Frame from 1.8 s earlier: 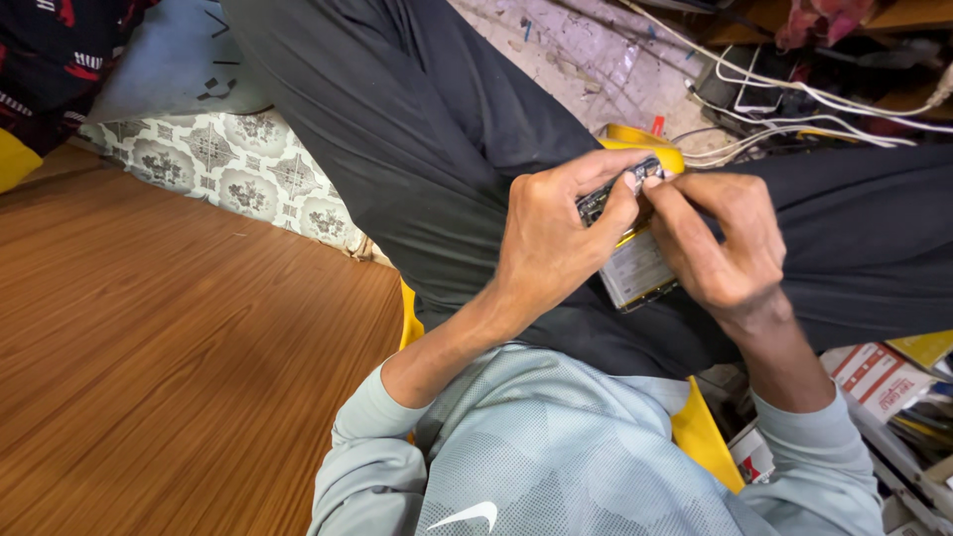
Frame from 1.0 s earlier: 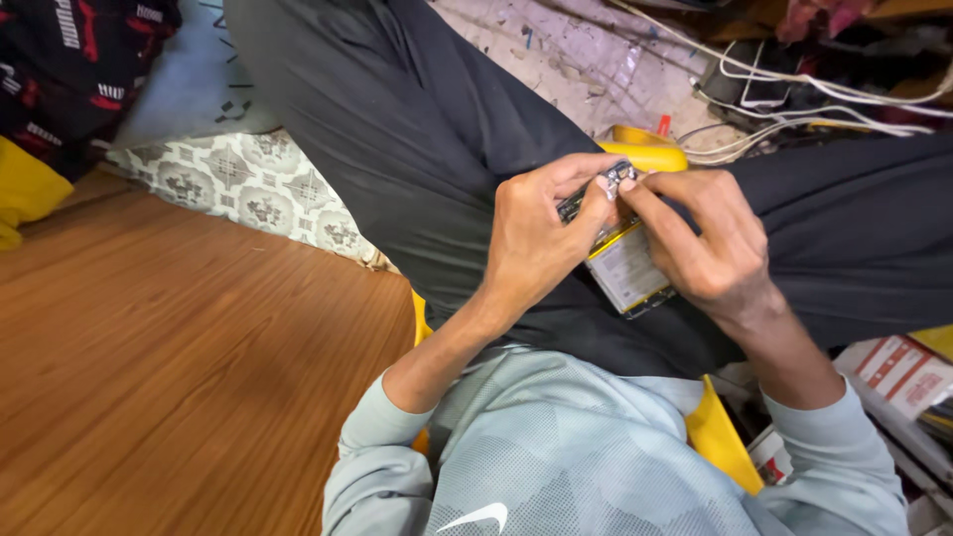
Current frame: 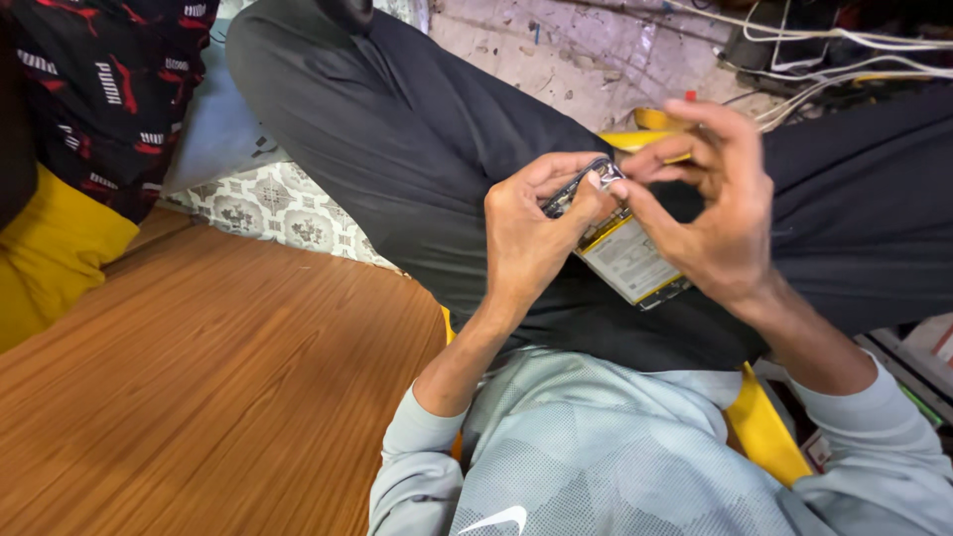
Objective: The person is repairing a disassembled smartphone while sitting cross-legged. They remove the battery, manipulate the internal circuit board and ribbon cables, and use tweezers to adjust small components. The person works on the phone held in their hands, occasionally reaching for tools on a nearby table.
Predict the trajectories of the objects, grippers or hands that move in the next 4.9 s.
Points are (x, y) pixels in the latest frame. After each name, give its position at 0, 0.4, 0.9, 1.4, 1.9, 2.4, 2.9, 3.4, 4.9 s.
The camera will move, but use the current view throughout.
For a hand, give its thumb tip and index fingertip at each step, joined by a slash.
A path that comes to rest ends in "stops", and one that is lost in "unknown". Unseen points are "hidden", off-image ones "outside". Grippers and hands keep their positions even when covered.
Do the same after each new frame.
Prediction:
opened smartphone with exposed battery: (619, 238) (629, 242) (631, 240) (632, 238) (631, 237) (626, 237) (624, 238) (628, 239) (516, 241)
left hand: (600, 176)/(598, 158) (604, 184)/(603, 161) (607, 179)/(607, 161) (615, 189)/(598, 158) (618, 192)/(595, 156) (617, 197)/(591, 162) (612, 194)/(589, 158) (613, 197)/(594, 163) (531, 209)/(492, 169)
right hand: (621, 188)/(674, 109) (618, 185)/(615, 145) (619, 181)/(615, 148) (626, 180)/(618, 149) (629, 180)/(623, 148) (629, 180)/(622, 147) (626, 180)/(619, 147) (628, 183)/(622, 153) (558, 188)/(556, 161)

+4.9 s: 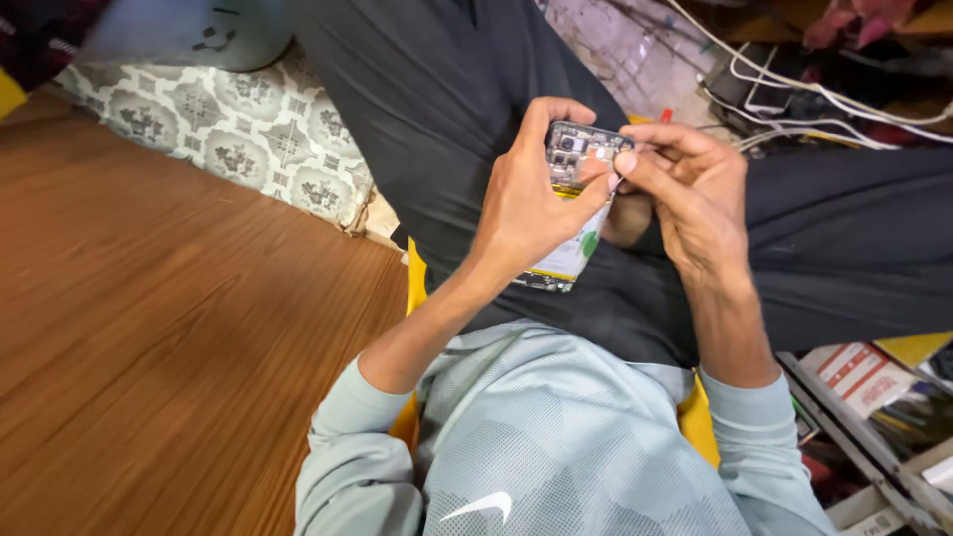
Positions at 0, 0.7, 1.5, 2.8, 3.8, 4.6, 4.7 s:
opened smartphone with exposed battery: (570, 205) (529, 238) (568, 139) (585, 122) (579, 123) (594, 110) (579, 108)
metal tweezers: hidden hidden hidden hidden outside (830, 88) (765, 98)
left hand: (610, 175)/(578, 119) (574, 194)/(532, 148) (620, 57)/(602, 27) (645, 43)/(633, 13) (603, 35)/(599, 28) (602, 4)/outside outside
right hand: (626, 161)/(630, 133) (624, 147)/(640, 99) unknown

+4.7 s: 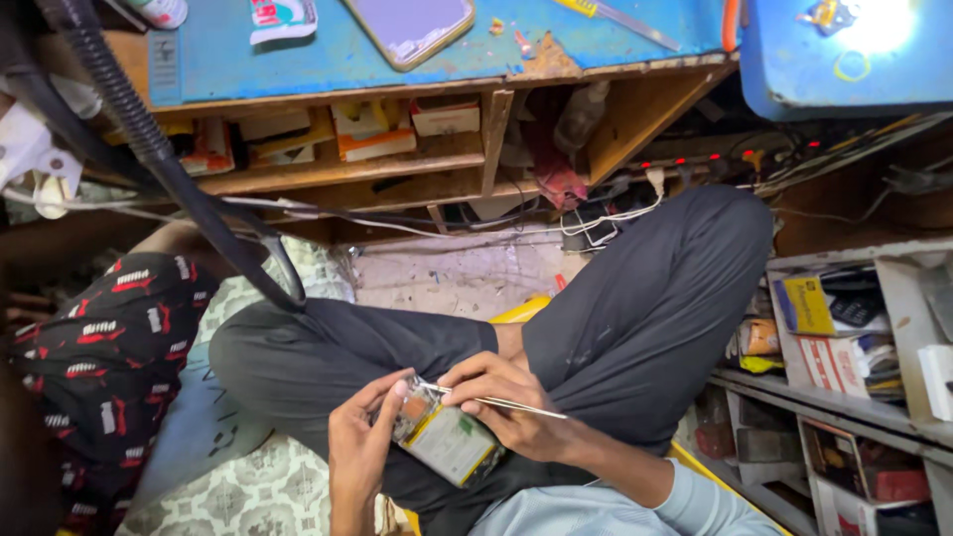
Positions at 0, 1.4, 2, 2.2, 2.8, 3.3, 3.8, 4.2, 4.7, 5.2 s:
opened smartphone with exposed battery: (441, 433) (406, 516) (413, 519) (413, 518) (416, 512) (414, 512) (417, 510) (419, 510) (517, 457) (627, 406)
metal tweezers: (491, 400) (447, 511) (449, 510) (451, 504) (448, 501) (452, 497) (451, 497) (450, 502) (566, 446) (696, 404)
left hand: (405, 388)/(411, 373) (377, 475)/(382, 452) (384, 473)/(387, 456) (384, 473)/(388, 455) (383, 475)/(391, 454) (386, 475)/(391, 452) (394, 474)/(393, 452) (396, 470)/(396, 454) (487, 421)/(490, 393) (612, 363)/(622, 340)
right hand: (463, 406)/(451, 399) (413, 498)/(418, 491) (419, 499)/(422, 491) (417, 492)/(420, 484) (415, 483)/(416, 485) (418, 484)/(421, 483) (417, 483)/(420, 483) (415, 492)/(415, 486) (521, 422)/(513, 422) (647, 379)/(647, 374)

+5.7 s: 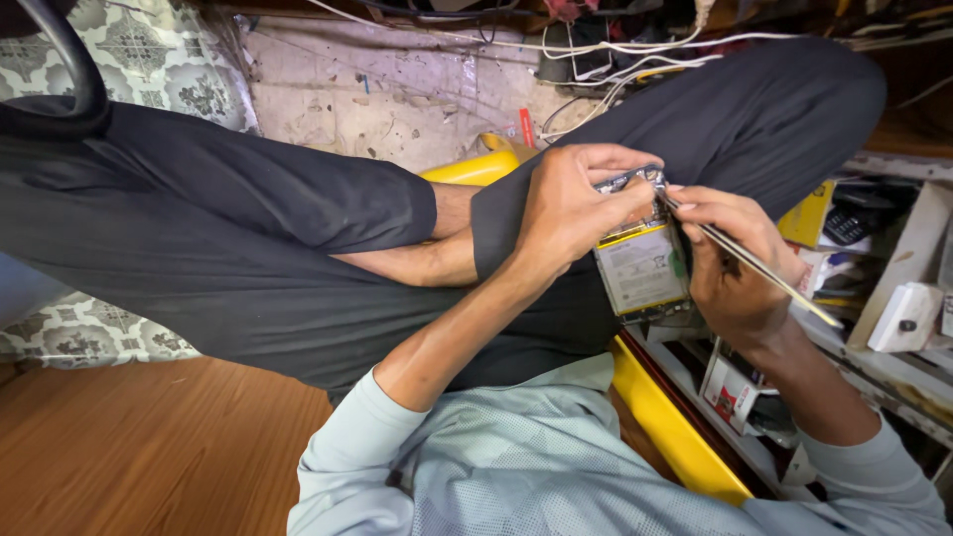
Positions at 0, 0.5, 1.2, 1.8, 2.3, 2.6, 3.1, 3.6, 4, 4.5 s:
opened smartphone with exposed battery: (637, 244) (632, 244) (633, 246) (635, 245) (638, 243) (636, 243) (636, 245) (633, 240) (638, 242) (616, 231)
metal tweezers: (748, 258) (720, 268) (784, 174) (718, 216) (708, 224) (694, 243) (713, 217) (704, 221) (714, 210) (701, 200)
left hand: (646, 187)/(652, 165) (628, 177)/(652, 160) (631, 183)/(648, 164) (634, 172)/(648, 159) (636, 173)/(647, 161) (638, 174)/(648, 162) (638, 179)/(646, 161) (643, 183)/(646, 161) (641, 190)/(647, 166) (600, 182)/(603, 154)
right hand: (690, 214)/(693, 208) (671, 220)/(686, 217) (749, 203)/(738, 182) (680, 202)/(678, 176) (664, 205)/(672, 190) (663, 214)/(668, 200) (667, 194)/(681, 189) (665, 200)/(668, 190) (673, 182)/(685, 165) (664, 214)/(653, 192)

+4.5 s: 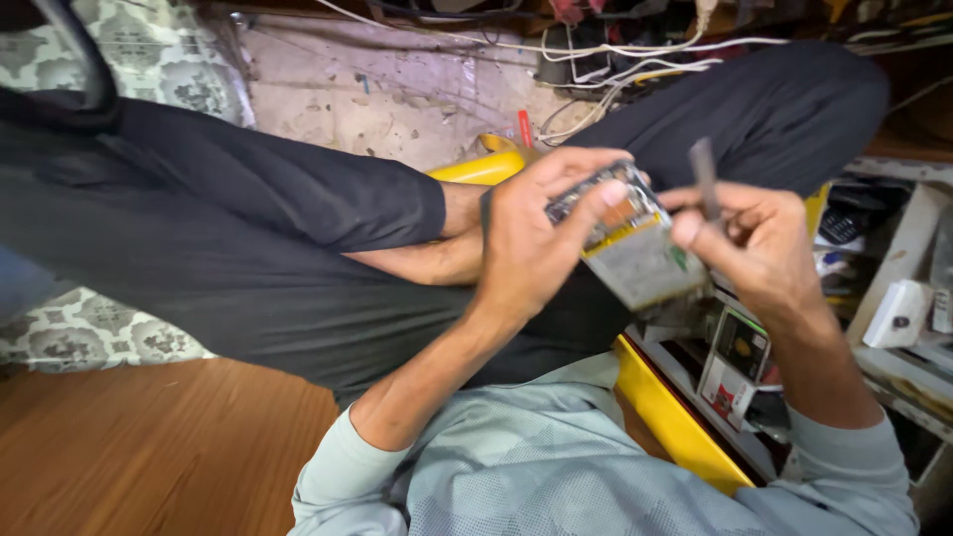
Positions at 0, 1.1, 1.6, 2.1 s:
opened smartphone with exposed battery: (628, 238) (588, 226) (571, 240) (574, 241)
metal tweezers: (712, 208) (663, 179) (635, 173) (641, 153)
left hand: (615, 190)/(617, 163) (547, 191)/(558, 159) (520, 195)/(545, 200) (508, 195)/(545, 185)
right hand: (676, 222)/(665, 200) (637, 204)/(622, 177) (601, 203)/(596, 173) (595, 191)/(597, 179)

